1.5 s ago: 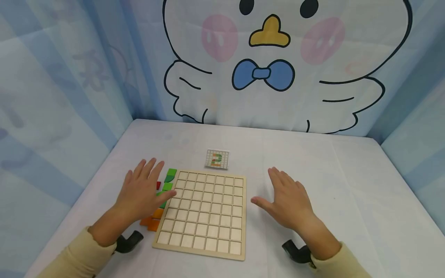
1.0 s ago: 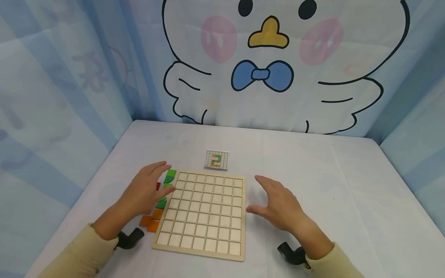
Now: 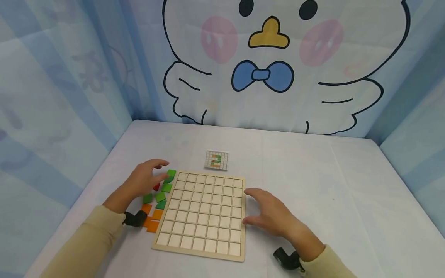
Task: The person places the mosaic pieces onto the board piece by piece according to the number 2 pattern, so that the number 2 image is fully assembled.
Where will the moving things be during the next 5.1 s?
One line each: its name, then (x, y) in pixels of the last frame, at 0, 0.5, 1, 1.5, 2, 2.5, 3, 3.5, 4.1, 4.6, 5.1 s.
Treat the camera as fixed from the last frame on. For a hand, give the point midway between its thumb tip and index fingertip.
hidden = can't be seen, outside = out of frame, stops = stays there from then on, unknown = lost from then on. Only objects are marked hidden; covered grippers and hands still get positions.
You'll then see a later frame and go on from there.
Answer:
light green square tile: (172, 173) (172, 173) (173, 173) (173, 172) (173, 171) (172, 170) (172, 170) (173, 170) (184, 176) (192, 181) (193, 185)
left hand: (170, 168) (173, 168) (173, 172) (175, 170) (175, 169) (173, 168) (173, 169) (175, 168) (186, 175) (193, 181) (195, 183)

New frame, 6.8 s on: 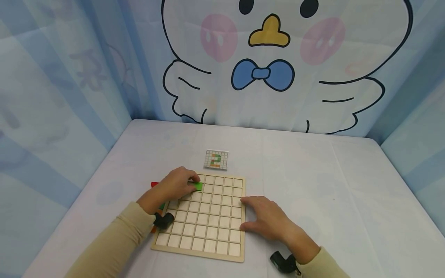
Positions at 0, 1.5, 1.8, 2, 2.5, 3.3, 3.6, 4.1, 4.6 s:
left hand: (200, 184) (195, 178) (186, 178) (183, 178) (172, 179) (170, 184) stops

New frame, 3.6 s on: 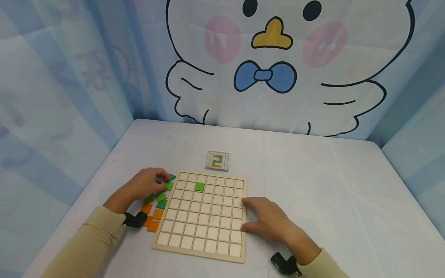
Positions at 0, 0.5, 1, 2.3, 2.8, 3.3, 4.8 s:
light green square tile: (169, 186) (169, 186) (169, 186) (168, 185) (177, 182) (187, 181) (208, 186)
left hand: (171, 183) (171, 183) (172, 184) (171, 183) (179, 181) (190, 180) (211, 184)

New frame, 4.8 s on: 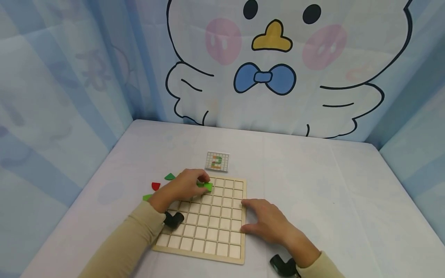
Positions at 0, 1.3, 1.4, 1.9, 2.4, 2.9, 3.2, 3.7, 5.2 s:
left hand: (210, 185) (212, 187) (212, 187) (212, 187) (207, 182) (194, 172) (184, 170) (175, 173) (172, 176)

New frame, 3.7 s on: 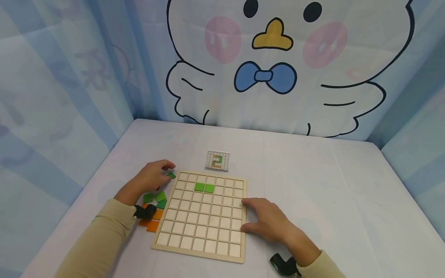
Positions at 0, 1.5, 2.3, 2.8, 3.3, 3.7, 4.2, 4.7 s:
dark green quarter-circle tile: (171, 175) (169, 176) (169, 176) (172, 174) (176, 175) (185, 176) (200, 181) (211, 185)
left hand: (175, 172) (172, 175) (174, 176) (176, 173) (181, 173) (190, 175) (205, 179) (215, 184)

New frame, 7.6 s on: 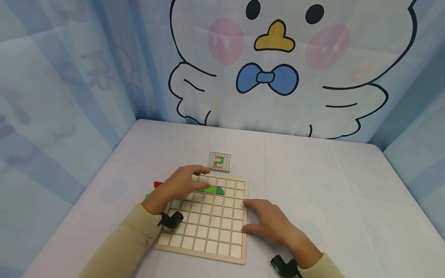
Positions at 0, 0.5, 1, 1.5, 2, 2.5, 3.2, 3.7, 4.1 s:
light green square tile: (162, 197) (162, 197) (162, 197) (162, 197) (162, 197) (163, 197) (163, 196) (164, 195) (168, 190)
left hand: (211, 178) (191, 174) (169, 176) (164, 188) (165, 195) (166, 196) (166, 196) (166, 194) (170, 190)

